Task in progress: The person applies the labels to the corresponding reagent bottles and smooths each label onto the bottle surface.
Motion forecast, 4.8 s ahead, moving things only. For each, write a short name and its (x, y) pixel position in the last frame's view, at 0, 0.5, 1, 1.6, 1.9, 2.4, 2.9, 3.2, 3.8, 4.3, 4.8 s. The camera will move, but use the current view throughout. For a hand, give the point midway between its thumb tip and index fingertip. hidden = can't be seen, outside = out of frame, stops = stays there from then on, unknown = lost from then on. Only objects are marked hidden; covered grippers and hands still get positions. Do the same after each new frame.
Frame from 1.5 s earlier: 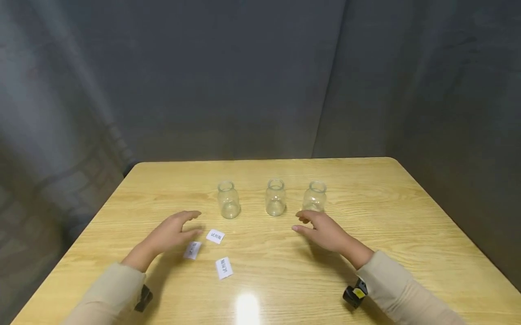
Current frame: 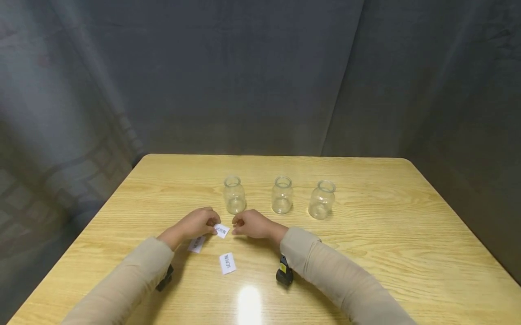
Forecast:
white printed label: (221, 230) (222, 231) (222, 233) (226, 224) (232, 218) (241, 214) (249, 215) (252, 217) (255, 221) (254, 220) (249, 221)
left hand: (220, 231) (221, 232) (221, 234) (225, 224) (231, 217) (239, 211) (246, 211) (246, 214) (248, 222) stops
right hand: (234, 230) (228, 236) (229, 238) (235, 225) (241, 218) (248, 216) (252, 213) (256, 214) (258, 218) (261, 217) (253, 222)

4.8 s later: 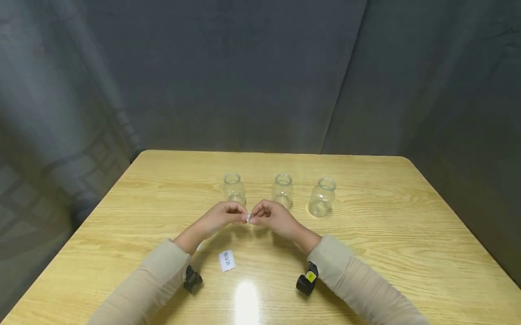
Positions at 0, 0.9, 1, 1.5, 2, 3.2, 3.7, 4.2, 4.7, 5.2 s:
white printed label: (249, 218) (251, 218) (251, 217) (254, 222) (253, 226) (257, 221) (257, 225) (249, 220) (241, 210) (237, 205)
blank label backing paper: hidden hidden hidden (247, 221) (245, 223) (250, 232) (254, 256) stops
left hand: (248, 219) (247, 220) (246, 218) (245, 220) (245, 221) (248, 232) (250, 227) (244, 219) (236, 212) (232, 209)
right hand: (253, 220) (256, 222) (257, 221) (257, 220) (258, 226) (262, 220) (260, 221) (252, 216) (251, 211) (246, 205)

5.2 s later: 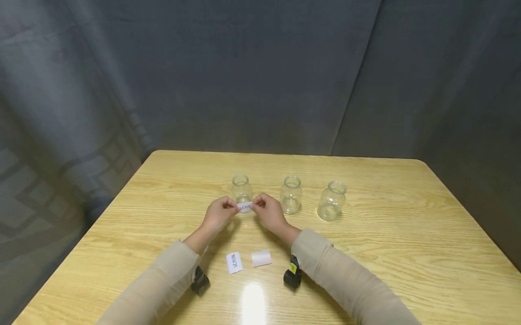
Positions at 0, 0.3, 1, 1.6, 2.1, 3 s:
left hand: (240, 210) (238, 208) (238, 206) (234, 203) (236, 199) (232, 201)
right hand: (254, 207) (252, 205) (250, 203) (250, 197) stops

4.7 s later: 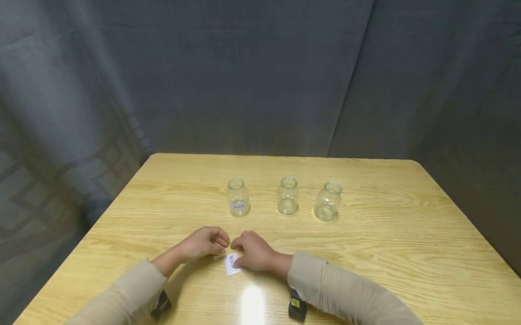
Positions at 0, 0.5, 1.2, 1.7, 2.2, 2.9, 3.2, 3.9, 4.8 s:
white printed label: (232, 264) (234, 262) (239, 250) (242, 243) (248, 236) (258, 227) (263, 227) (270, 231) (274, 232)
left hand: (228, 249) (231, 252) (234, 246) (241, 236) (247, 231) (256, 225) (260, 224) (263, 232) (265, 234)
right hand: (234, 261) (237, 262) (245, 246) (246, 239) (255, 233) (263, 224) (269, 223) (277, 226) (280, 228)

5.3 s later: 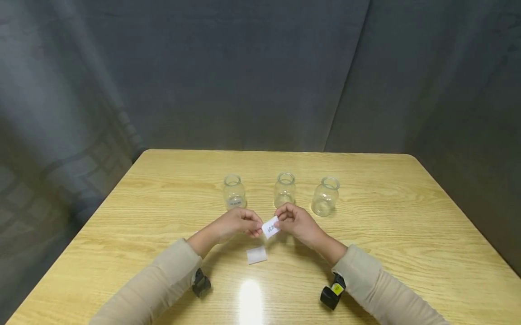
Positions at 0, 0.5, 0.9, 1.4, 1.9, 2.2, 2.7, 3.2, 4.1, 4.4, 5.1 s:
white printed label: (271, 227) (268, 223) (269, 228) (273, 227) (276, 229) (278, 228) (282, 227) (290, 222) (297, 225) (293, 227) (289, 218)
blank label backing paper: hidden hidden hidden hidden (269, 229) (272, 228) (273, 228) (277, 226) (292, 262) stops
left hand: (264, 230) (265, 228) (270, 230) (268, 228) (268, 227) (272, 226) (271, 226) (272, 225) (288, 236) (289, 231) (285, 221)
right hand: (278, 223) (274, 227) (270, 229) (276, 226) (282, 229) (283, 228) (288, 226) (298, 220) stops

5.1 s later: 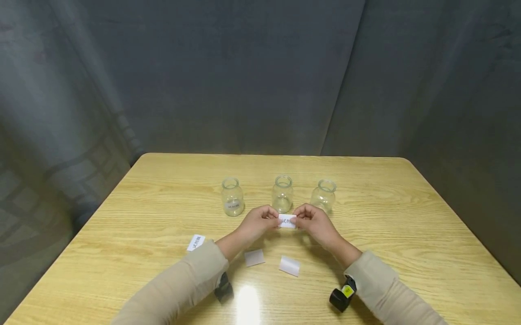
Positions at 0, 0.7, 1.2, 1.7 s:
white printed label: (287, 220) (284, 213) (283, 208) (282, 204)
left hand: (283, 223) (281, 215) (279, 210) (279, 206)
right hand: (296, 221) (295, 214) (293, 208) (292, 204)

